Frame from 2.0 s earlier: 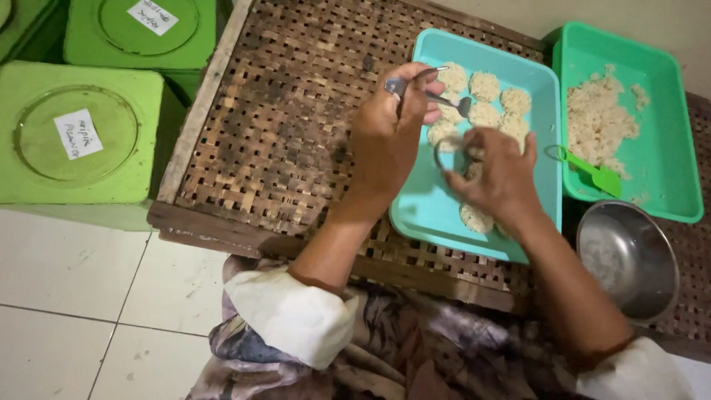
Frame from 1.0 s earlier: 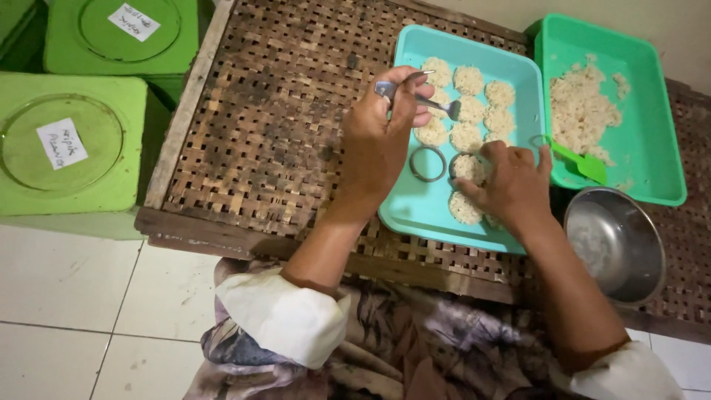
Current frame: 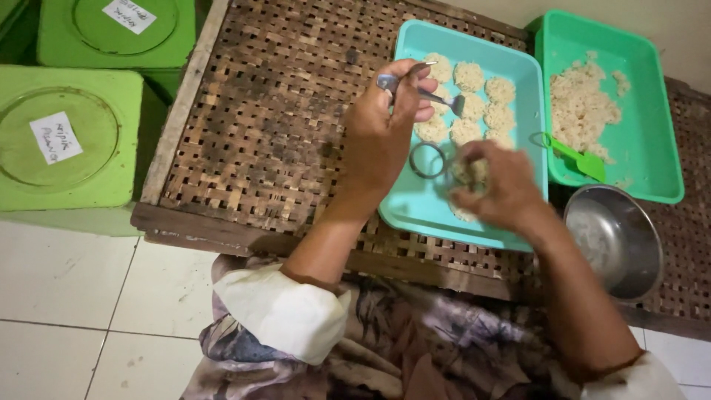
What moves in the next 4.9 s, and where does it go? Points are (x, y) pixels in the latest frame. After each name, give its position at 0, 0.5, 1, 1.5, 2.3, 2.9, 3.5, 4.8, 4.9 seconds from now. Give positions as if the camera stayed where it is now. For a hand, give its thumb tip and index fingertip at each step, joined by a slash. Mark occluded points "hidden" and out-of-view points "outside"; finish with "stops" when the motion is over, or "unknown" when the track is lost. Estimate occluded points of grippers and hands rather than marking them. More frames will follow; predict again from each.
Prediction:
metal ring mold: (469, 174) (426, 202) (427, 196) (435, 190) stops
metal fork: (422, 93) (424, 98) (426, 97) (434, 101) (469, 121) (469, 127) (446, 122) (444, 135) (442, 131)
metal fork: (413, 74) (416, 77) (416, 77) (416, 82) (455, 94) (444, 102) (406, 114) (401, 128) (402, 123)
left hand: (413, 83)/(424, 68) (414, 88)/(426, 71) (417, 87)/(425, 71) (428, 88)/(434, 73) (466, 103)/(470, 96) (458, 112)/(470, 104) (431, 109)/(437, 105) (426, 125)/(431, 119) (427, 118)/(437, 129)
right hand: (451, 198)/(462, 164) (423, 213)/(441, 172) (428, 221)/(443, 181) (611, 182)/(613, 180) (635, 253)/(619, 231) (691, 227)/(707, 206) (650, 118)/(641, 113) (622, 116)/(628, 103) (619, 123)/(622, 121)

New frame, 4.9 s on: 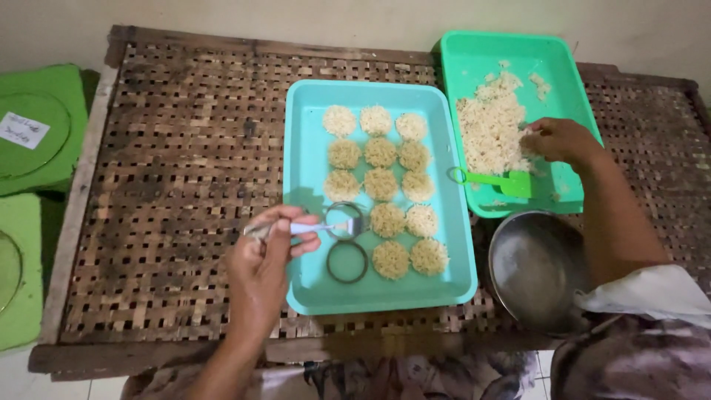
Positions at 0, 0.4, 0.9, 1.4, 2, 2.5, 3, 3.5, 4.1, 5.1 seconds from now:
metal fork: (308, 228) (306, 221) (298, 222) (297, 224) (297, 226) (295, 230) (298, 231) (301, 234) (304, 237) (307, 242)
green plastic spatula: (493, 180) (493, 180) (493, 180) (493, 180) (493, 180) (479, 177) (567, 147) (575, 134) (553, 153) (584, 164)
left hand: (286, 222)/(305, 225) (286, 215)/(296, 202) (279, 218)/(291, 203) (277, 217)/(292, 207) (279, 221)/(289, 205) (272, 220)/(288, 209) (285, 225)/(295, 211) (286, 228)/(297, 216) (289, 232)/(299, 217) (294, 237)/(304, 223)
right hand: (527, 142)/(532, 136) (513, 165)/(519, 143) (545, 140)/(551, 130) (525, 148)/(527, 145) (522, 153)/(521, 137) (475, 191)/(475, 178) (579, 141)/(577, 135) (576, 132)/(580, 131) (554, 166)/(548, 158) (600, 173)/(591, 165)

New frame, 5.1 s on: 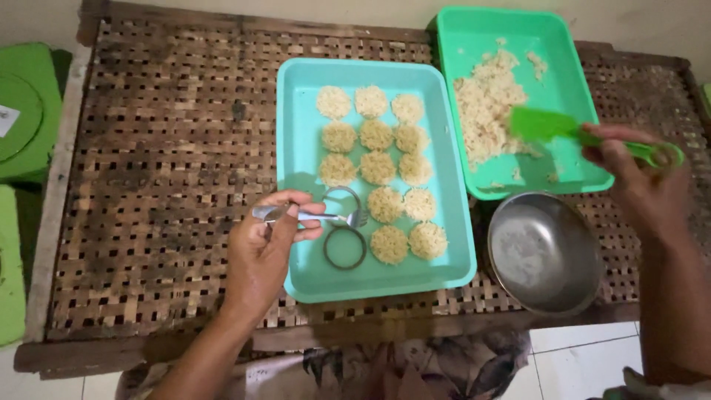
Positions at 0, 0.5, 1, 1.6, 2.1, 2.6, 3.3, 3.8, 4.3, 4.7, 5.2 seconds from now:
metal fork: (310, 217) (312, 214) (314, 217) (313, 214) (313, 211) (317, 207) (319, 213) (304, 210) (292, 210) (277, 207) (276, 209)
metal fork: (270, 219) (272, 217) (276, 218) (279, 215) (274, 217) (279, 222) (282, 220) (261, 215) (244, 216) (224, 219) (226, 220)
green plastic spatula: (589, 136) (616, 81) (529, 161) (572, 136) (541, 137) stops
clump of sticky rice: hidden hidden hidden hidden hidden hidden hidden (512, 123) (530, 111) (373, 224) (349, 238)
left hand: (297, 211)/(306, 197) (296, 207)/(308, 196) (299, 212)/(310, 197) (302, 209)/(311, 195) (296, 209)/(309, 196) (297, 209)/(311, 200) (302, 213)/(313, 197) (286, 204)/(297, 187) (272, 205)/(287, 187) (242, 199)/(265, 186) (246, 200)/(267, 187)
right hand: (605, 144)/(597, 136) (631, 83)/(631, 82) (547, 179)/(522, 155) (580, 156)/(569, 143) (576, 84)/(561, 72) (502, 50)/(513, 47) (510, 86)/(520, 75) (509, 137)/(519, 108) (521, 127)/(522, 111) (393, 240)/(355, 219) (368, 234)/(342, 218)

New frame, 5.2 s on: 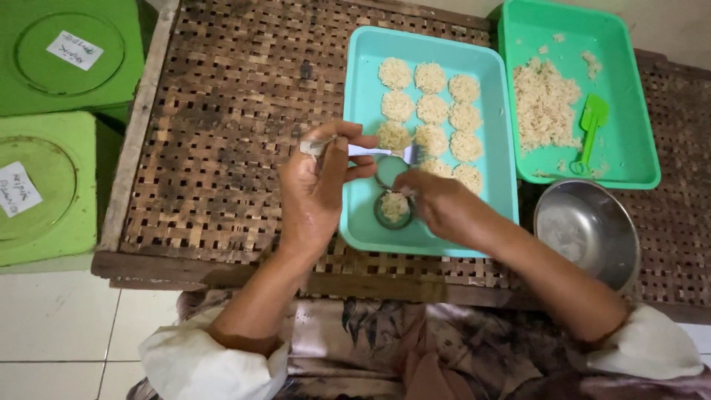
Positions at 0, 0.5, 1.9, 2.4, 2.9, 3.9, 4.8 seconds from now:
metal fork: (360, 150) (361, 147) (378, 153) (380, 157) (378, 152) (351, 132) (352, 130)
metal fork: (313, 153) (310, 153) (344, 145) (343, 150) (332, 149) (297, 141) (297, 139)
clump of sticky rice: hidden hidden (605, 121) (578, 140) (575, 135) (388, 158) (389, 161)
left hand: (336, 136)/(355, 128) (329, 137)/(349, 126) (362, 147)/(371, 134) (364, 151)/(372, 136) (361, 145)/(371, 132) (316, 119)/(339, 109) (317, 120)/(338, 104)
right hand: (422, 198)/(398, 180) (409, 206)/(400, 200) (598, 137)/(616, 118) (586, 134)/(596, 124) (570, 147)/(582, 129) (408, 164)/(387, 149) (402, 167)/(403, 160)

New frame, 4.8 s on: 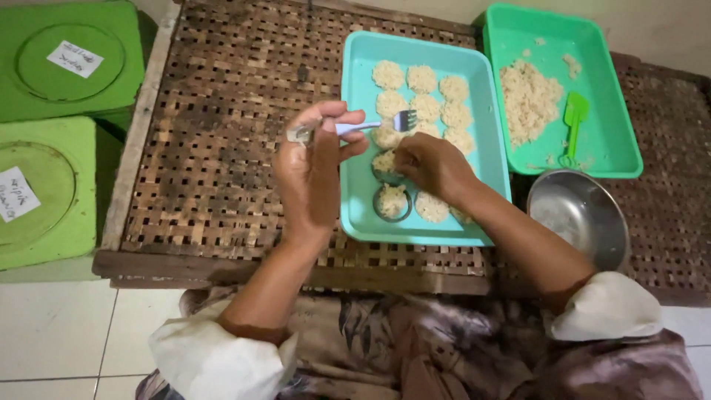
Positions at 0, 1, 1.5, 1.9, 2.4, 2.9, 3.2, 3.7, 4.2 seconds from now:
metal fork: (353, 127) (366, 114) (367, 128) (367, 138) (367, 150) (359, 148) stops
metal fork: (302, 137) (354, 121) (376, 147) (418, 178) (475, 143) (453, 154) (445, 160) (431, 157) (442, 143)
left hand: (322, 118)/(339, 104) (349, 105)/(364, 90) (375, 134)/(383, 120) (403, 164)/(408, 153) (360, 144)/(369, 129) (348, 135)/(359, 124) (346, 135)/(359, 123) stops
right hand: (399, 170)/(400, 163) (413, 146)/(406, 117) (414, 153)/(406, 117) (407, 182)/(404, 168) (485, 131)/(474, 133) (454, 146)/(446, 144) (447, 154)/(435, 149) (439, 152)/(428, 150) (449, 137)/(432, 136)

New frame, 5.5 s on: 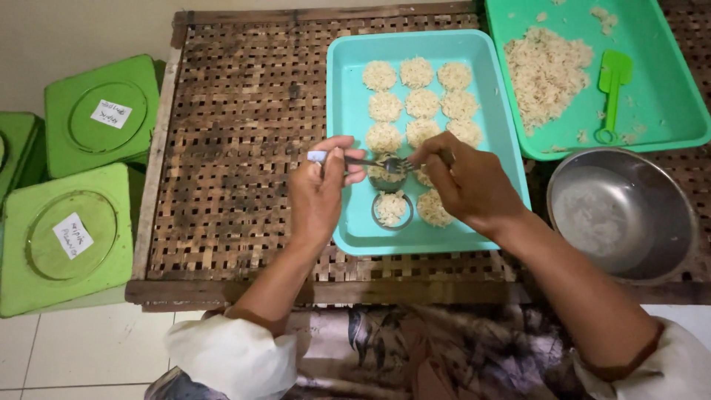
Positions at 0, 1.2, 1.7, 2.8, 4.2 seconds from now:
metal fork: (355, 161) (338, 158) (343, 154) (327, 150) (335, 159)
metal fork: (424, 162) (436, 147) (425, 153) (436, 152) (433, 150)
left hand: (336, 150)/(351, 139) (319, 148)/(331, 139) (322, 144)/(336, 134) (300, 139)/(315, 129) (316, 148)/(328, 142)
right hand: (431, 156)/(419, 158) (449, 138)/(429, 141) (432, 148)/(417, 150) (451, 141)/(428, 148) (447, 137)/(429, 148)

